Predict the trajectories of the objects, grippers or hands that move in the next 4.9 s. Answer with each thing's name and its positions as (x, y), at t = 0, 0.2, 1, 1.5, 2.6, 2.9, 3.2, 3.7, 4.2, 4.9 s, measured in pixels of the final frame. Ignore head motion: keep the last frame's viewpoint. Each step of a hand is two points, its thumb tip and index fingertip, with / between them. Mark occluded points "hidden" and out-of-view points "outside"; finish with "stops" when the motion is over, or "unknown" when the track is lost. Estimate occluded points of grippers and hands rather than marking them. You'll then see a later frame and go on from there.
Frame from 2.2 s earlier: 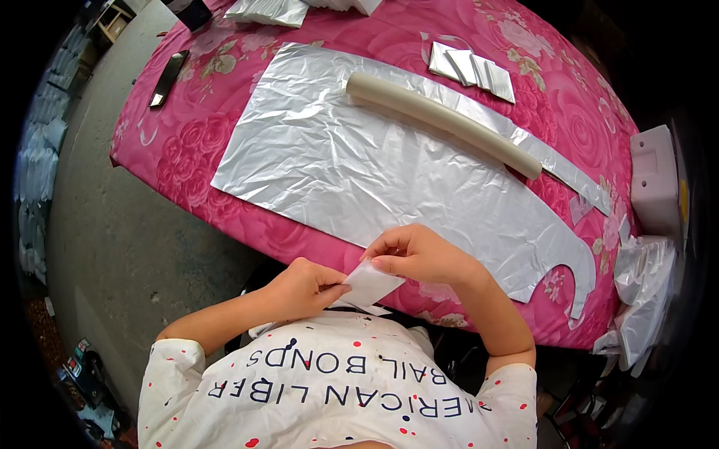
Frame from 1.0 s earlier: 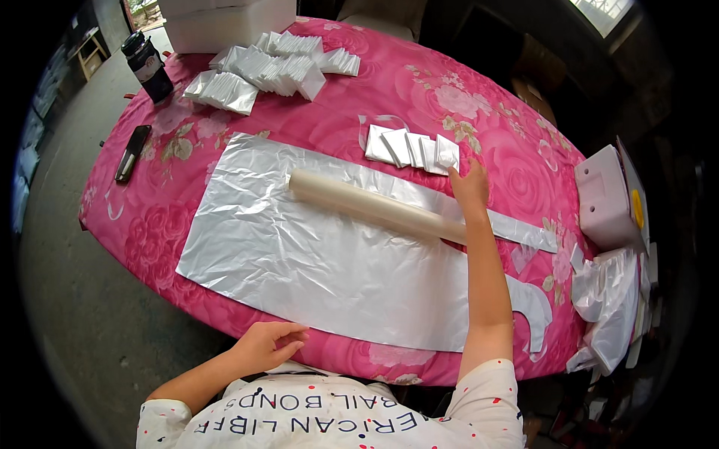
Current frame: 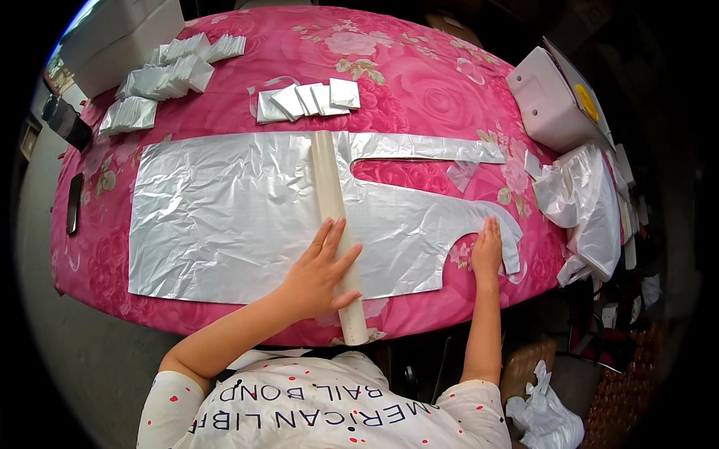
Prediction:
left hand: (355, 293)/(359, 247) (355, 299)/(361, 254) (357, 297)/(364, 254) (366, 286)/(369, 243) (312, 259)/(324, 226) (332, 278)/(328, 230) (335, 285)/(327, 230) (336, 286)/(329, 230) (340, 277)/(330, 230) (290, 243)/(258, 195)
right hand: (480, 231)/(488, 218) (502, 240)/(507, 231) (504, 241)/(508, 236) (464, 241)/(471, 242) (346, 337)/(360, 331) (344, 338)/(363, 334) (340, 234)/(353, 250) (451, 126)/(438, 113) (170, 241)/(180, 217) (360, 172)/(391, 114)

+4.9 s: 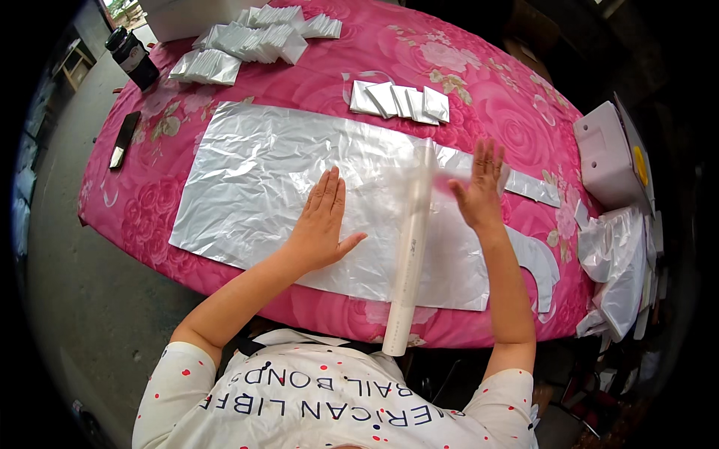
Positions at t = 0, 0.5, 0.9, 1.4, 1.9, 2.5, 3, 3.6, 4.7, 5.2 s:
cream plastic tube: (412, 245) (412, 245) (395, 244) (262, 217) (204, 197) (255, 179) (300, 194) (310, 206) (307, 284) (311, 287)
thin white plastic apron: (351, 207) (350, 207) (332, 206) (265, 197) (210, 178) (256, 154) (305, 167) (314, 181) (326, 265) (330, 269)
left hand: (360, 235)/(341, 180) (334, 230)/(321, 181) (295, 236)/(277, 188) (189, 259)/(187, 226) (215, 286)/(180, 254) (250, 280)/(265, 264) (298, 298)/(300, 283) (301, 301)/(314, 289) (275, 338)/(277, 325) (277, 344)/(281, 329)
right hand: (443, 185)/(482, 139) (554, 214)/(563, 200) (395, 289)/(392, 233) (277, 238)/(266, 203) (180, 190)/(177, 166) (231, 152)/(246, 143) (284, 171)/(287, 155) (290, 200)/(294, 182) (383, 206)/(386, 213) (394, 206)/(398, 204)

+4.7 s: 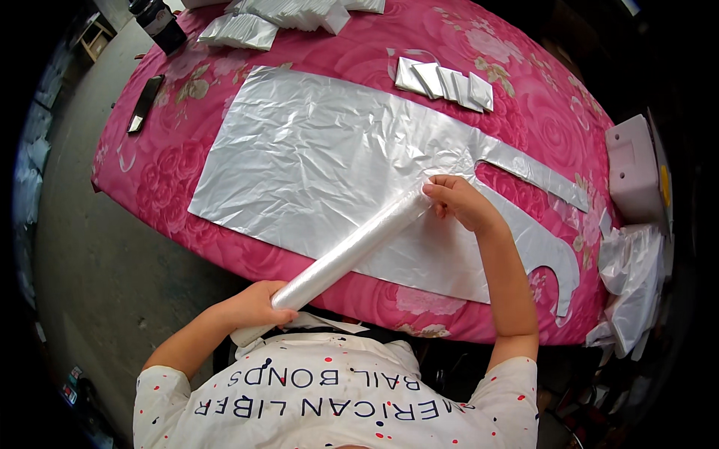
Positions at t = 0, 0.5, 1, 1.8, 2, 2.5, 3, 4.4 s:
cream plastic tube: (335, 264) (336, 267) (299, 315) (398, 235) (398, 235) (498, 193) (410, 203) (436, 143)
thin white plastic apron: (357, 245) (359, 249) (459, 213) (411, 196) (405, 199) (399, 219) (397, 220) (411, 204)
left hand: (295, 319)/(298, 305) (297, 326)/(302, 309) (239, 343)/(249, 326) (371, 320)/(400, 273) (377, 326)/(400, 276) (365, 331)/(402, 285) (369, 331)/(399, 290) (384, 231)/(385, 197)
right hand: (423, 189)/(424, 196) (432, 190)/(436, 188) (522, 169)/(521, 170) (446, 134)/(444, 129) (433, 180)/(436, 149) (485, 201)/(498, 175) (408, 217)/(403, 185) (416, 223)/(414, 231)

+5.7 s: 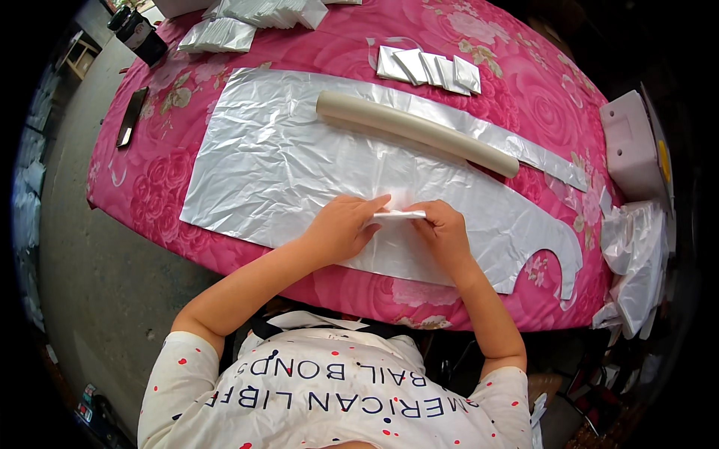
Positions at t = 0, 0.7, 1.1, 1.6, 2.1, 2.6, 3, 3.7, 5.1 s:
cream plastic tube: (422, 129) (422, 129) (422, 129) (422, 129) (422, 129) (422, 129) (406, 126) (429, 204) hidden
thin white plastic apron: (397, 211) (398, 188) (384, 190) (344, 206) (302, 292) (472, 72) (475, 82) stops
thin white plastic apron: (354, 168) (354, 168) (354, 168) (354, 168) (354, 168) (354, 168) (354, 168) (354, 168) (406, 187)
left hand: (372, 230)/(387, 199) (400, 222)/(410, 179) (408, 237)/(399, 170) (296, 304)/(306, 311) (296, 308)/(295, 301) (314, 283)/(315, 257) (316, 279)/(320, 251) (427, 273)/(438, 221) unknown
right hand: (413, 217)/(408, 208) (409, 191)/(412, 205) (408, 200)/(424, 196) (312, 227)/(330, 179) (305, 293)/(307, 285) (480, 78)/(478, 81) (465, 152)/(469, 129) (493, 247)/(508, 220) (564, 262)/(567, 261)

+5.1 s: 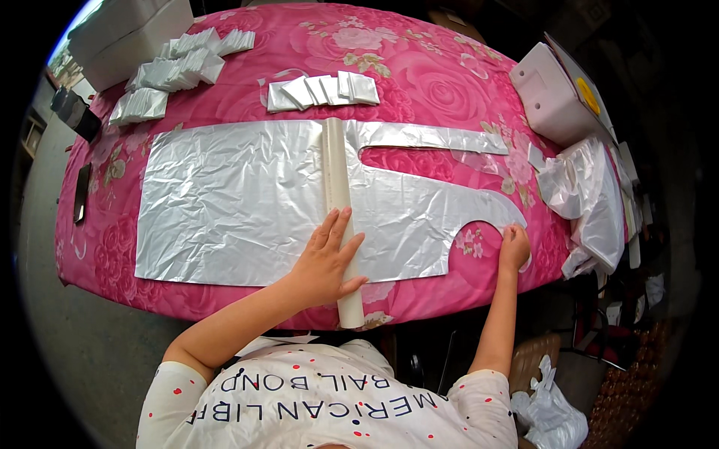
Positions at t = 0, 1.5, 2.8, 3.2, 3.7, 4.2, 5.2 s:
cream plastic tube: hidden (341, 219) (347, 221) (347, 219) (347, 219) (347, 219) (262, 220)
thin white plastic apron: (301, 202) (300, 202) (289, 201) (292, 200) (290, 200) (288, 197) (268, 206)
right hand: (508, 228)/(512, 226) (445, 224)/(457, 214) (350, 295)/(369, 301) (369, 142)/(350, 150) (380, 85)/(376, 64) (193, 235)/(196, 193) (215, 301)/(199, 259)

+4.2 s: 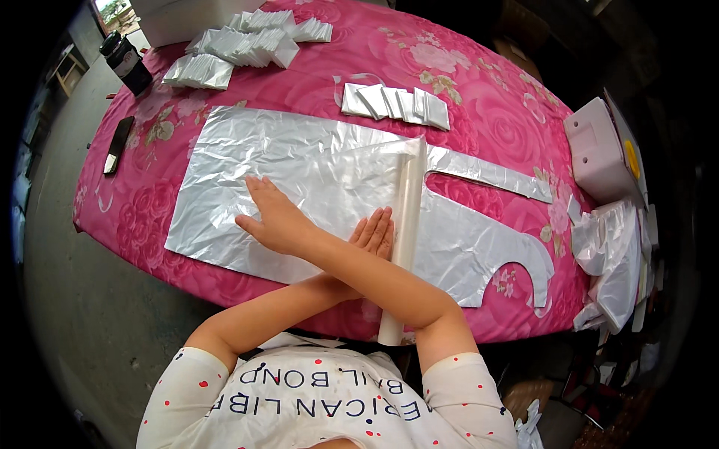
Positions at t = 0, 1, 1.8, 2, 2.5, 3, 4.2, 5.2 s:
cream plastic tube: (404, 239) (321, 223) (194, 195) (214, 201) (284, 195) (314, 215) (307, 284) (344, 243)
thin white plastic apron: (339, 200) (310, 204) (194, 176) (211, 179) (285, 171) (322, 191) (365, 229) (372, 216)
left hand: (387, 256)/(392, 221) (264, 113)/(278, 119) (197, 280)/(167, 249) (217, 301)/(216, 267) (279, 302)/(288, 285) (281, 267)/(296, 270) (267, 338)/(269, 335) (344, 315)/(357, 277)
right hand: (240, 221)/(250, 178) (255, 295)/(243, 248) (170, 208)/(171, 171) (193, 189)/(217, 162) (258, 185)/(268, 168) (286, 222)/(298, 211) (435, 167)/(432, 171) (403, 150)/(402, 153)

